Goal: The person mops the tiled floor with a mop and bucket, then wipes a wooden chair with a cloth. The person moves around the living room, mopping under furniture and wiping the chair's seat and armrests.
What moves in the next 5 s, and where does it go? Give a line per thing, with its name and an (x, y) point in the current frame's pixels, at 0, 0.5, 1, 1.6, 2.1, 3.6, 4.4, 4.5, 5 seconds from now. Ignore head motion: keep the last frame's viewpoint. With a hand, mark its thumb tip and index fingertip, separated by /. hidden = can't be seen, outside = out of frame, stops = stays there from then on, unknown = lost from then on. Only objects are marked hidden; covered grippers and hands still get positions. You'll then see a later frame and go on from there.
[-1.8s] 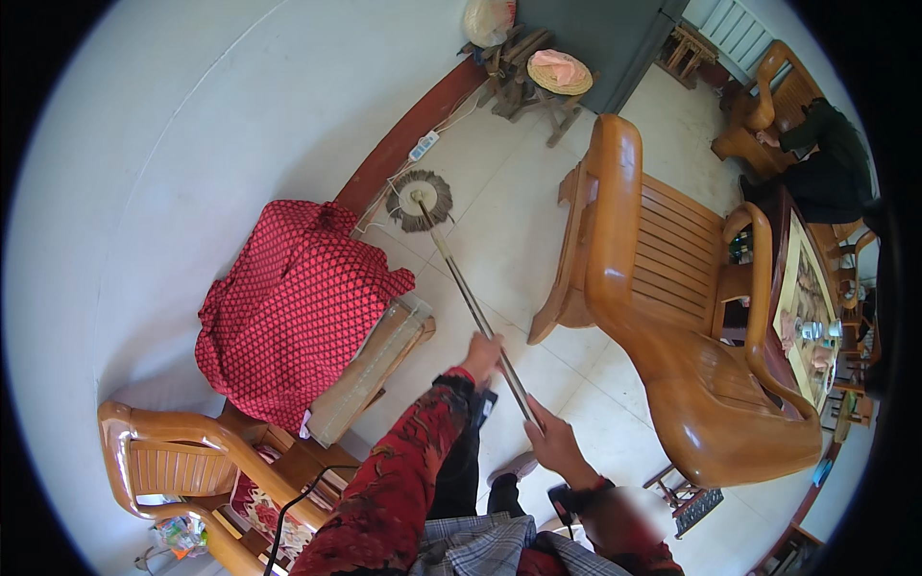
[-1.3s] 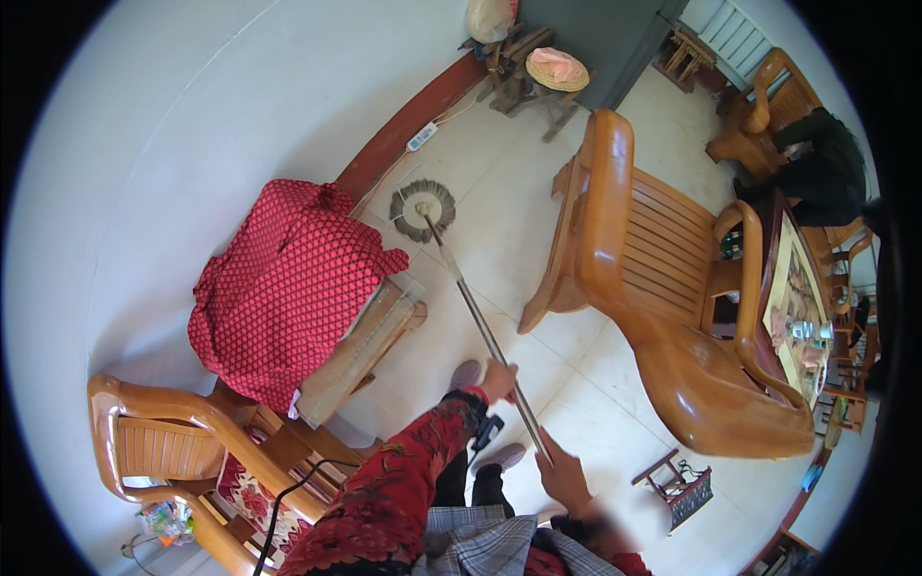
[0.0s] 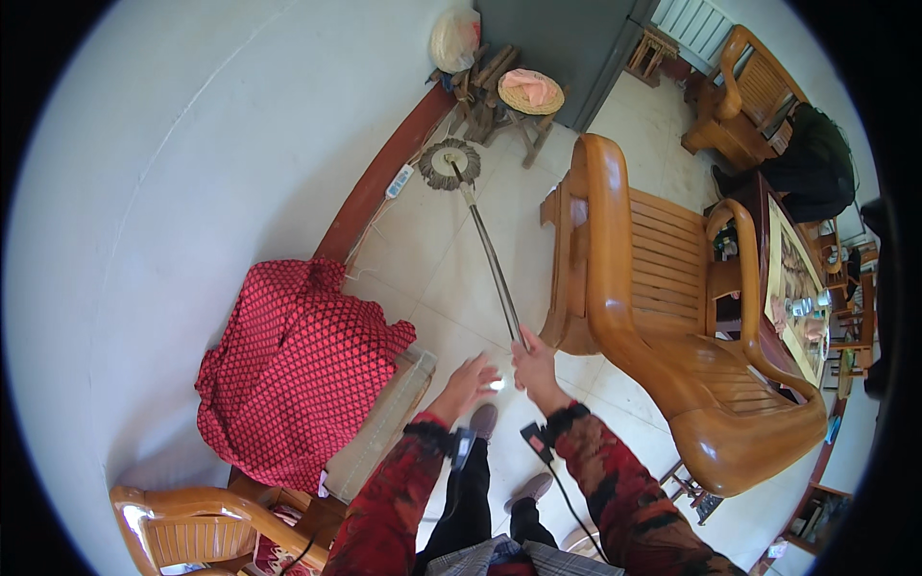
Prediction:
spin mop with metal handle and round head: (473, 207) (474, 215) (537, 377) (524, 282) (522, 236) (536, 233) (537, 441) (532, 424) (466, 274)
left hand: (482, 353)/(489, 362) (473, 439)/(479, 444) (546, 480)/(545, 488) (547, 405)/(547, 408) (465, 441)/(465, 444) (502, 419)/(500, 423) (579, 498)/(577, 503) (572, 473)/(572, 476) (512, 338)/(512, 342)
right hand: (514, 342)/(521, 326) (528, 349)/(532, 331) (603, 552)/(607, 531) (565, 454)/(571, 435) (559, 382)/(562, 364) (558, 375)/(562, 359) outside/(612, 565) (604, 574)/(610, 554) (550, 449)/(551, 414)

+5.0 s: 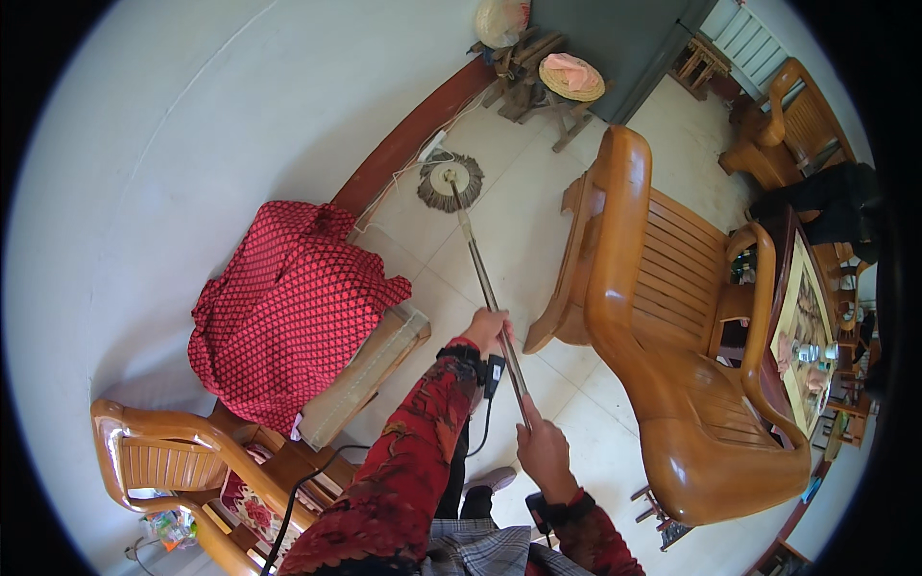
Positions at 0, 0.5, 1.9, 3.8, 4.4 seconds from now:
spin mop with metal handle and round head: (470, 239) (435, 250) (533, 458) (538, 530) (510, 448)
left hand: (508, 314)/(507, 317) (487, 317)/(482, 318) (565, 541)/(564, 543) outside (545, 503)/(540, 511)
right hand: (520, 432)/(528, 396) (529, 434)/(522, 395) outside outside outside

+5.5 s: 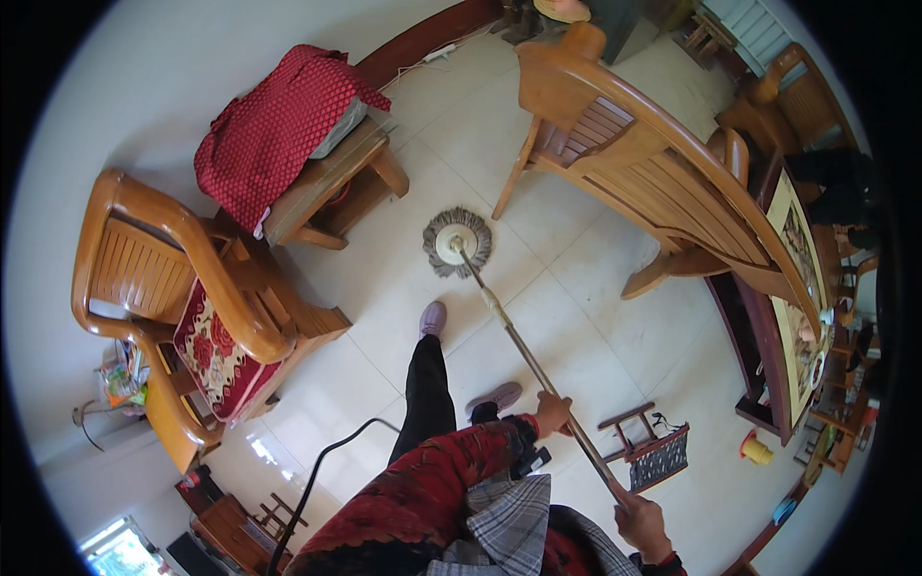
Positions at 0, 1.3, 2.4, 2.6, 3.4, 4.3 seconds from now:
spin mop with metal handle and round head: (504, 318) (428, 264) (443, 278) (426, 263) (438, 291) (439, 285)
left hand: (575, 401)/(563, 400) (469, 307)/(471, 320) (497, 339)/(489, 335) (484, 330)/(474, 324) (489, 366)/(483, 364) (499, 364)/(484, 358)
right hand: (617, 510)/(616, 482) (538, 421)/(536, 393) (565, 432)/(560, 402) (540, 411)/(537, 383) (541, 458)/(541, 431) (548, 453)/(548, 425)

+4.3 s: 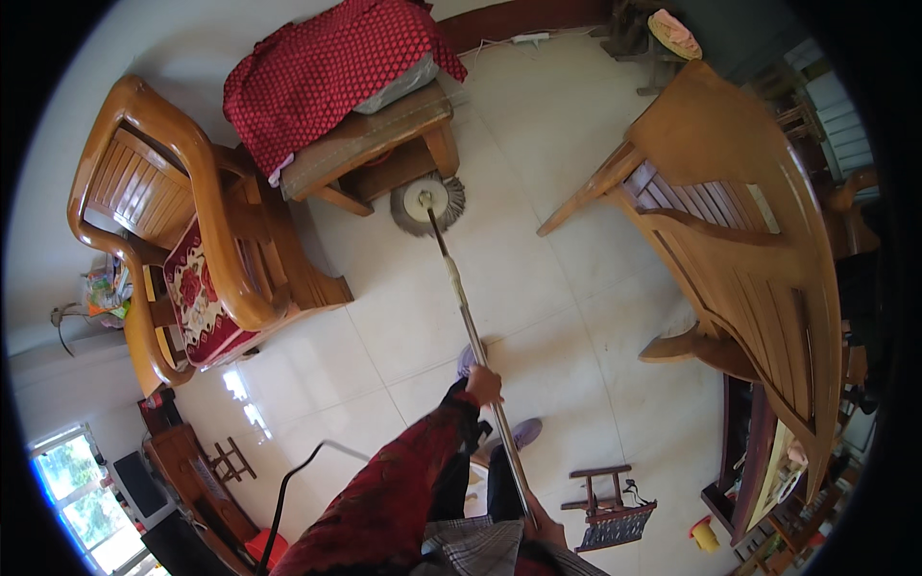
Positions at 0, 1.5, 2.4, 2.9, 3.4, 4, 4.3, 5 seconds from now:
spin mop with metal handle and round head: (461, 298) (494, 366) (515, 332) (495, 299) (408, 335) (403, 333) (458, 367) (499, 400)
left hand: (498, 397)/(485, 386) (539, 465)/(524, 450) (545, 439)/(534, 422) (538, 399)/(526, 381) (475, 382)/(478, 388) (454, 361)/(454, 368) (525, 412)/(522, 415) (554, 461)/(555, 469)
right hand: (522, 519)/(531, 490) (557, 561)/(567, 535) (554, 555)/(557, 549) (556, 531)/(564, 499) (551, 521)/(546, 490) (529, 496)/(534, 481) (586, 541)/(591, 530) outside

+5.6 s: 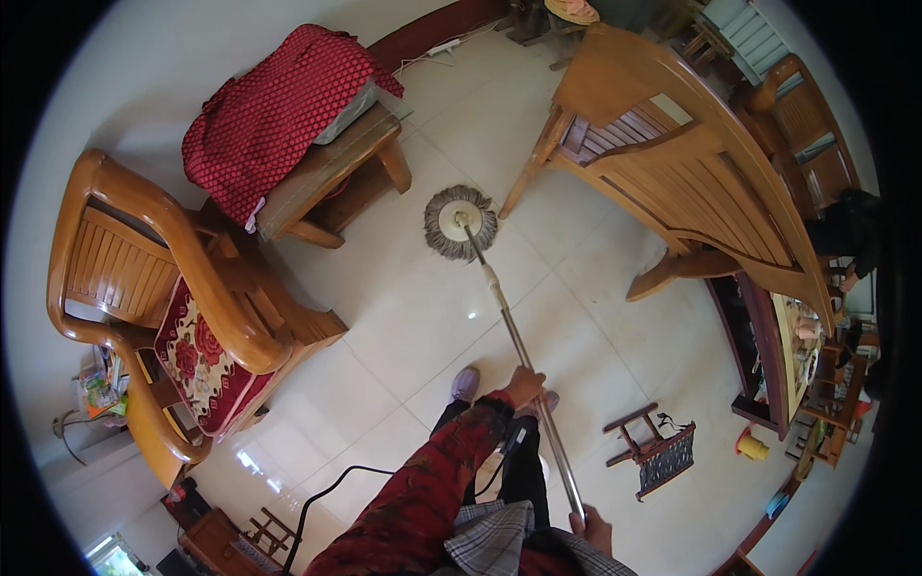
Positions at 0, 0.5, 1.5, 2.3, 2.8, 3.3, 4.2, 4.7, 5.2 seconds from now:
spin mop with metal handle and round head: (503, 305) (483, 255) (588, 269) (602, 380) (571, 331) (543, 358) (553, 426) (549, 393) (460, 339)
left hand: (544, 379)/(538, 383) (499, 323)/(491, 326) (560, 324)/(549, 324) (576, 459)/(565, 473) (531, 413)/(525, 408) (511, 472)/(503, 461) (507, 532)/(510, 516) (553, 471)/(539, 471) (499, 392)/(493, 393)
right hand: (572, 516)/(577, 510) (534, 461)/(545, 432) (565, 444)/(584, 422) (546, 572)/(564, 552) (528, 528)/(549, 505) (523, 564)/(519, 562) outside outside (566, 512)/(566, 485)

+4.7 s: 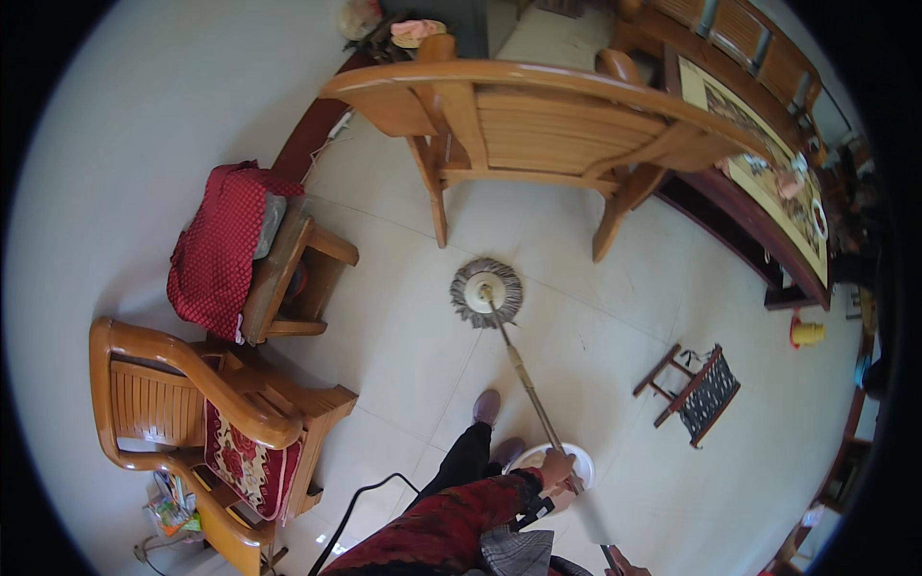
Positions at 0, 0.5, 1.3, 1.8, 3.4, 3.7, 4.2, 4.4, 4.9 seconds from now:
spin mop with metal handle and round head: (527, 383) (409, 365) (580, 489) (573, 509) (480, 487) (392, 503) (231, 434) (230, 405) (208, 378)
left hand: (571, 455)/(560, 460) (476, 399)/(474, 403) (578, 540)/(565, 540) (579, 547)/(564, 541) (530, 488)/(532, 495) (456, 513)/(454, 493) (226, 435)/(224, 433) (175, 414)/(180, 413) (152, 369)/(160, 380)
right hand: (608, 574)/outside (554, 491)/(542, 464) outside outside outside outside (281, 522)/(293, 503) (354, 491)/(365, 485) (418, 478)/(428, 474)

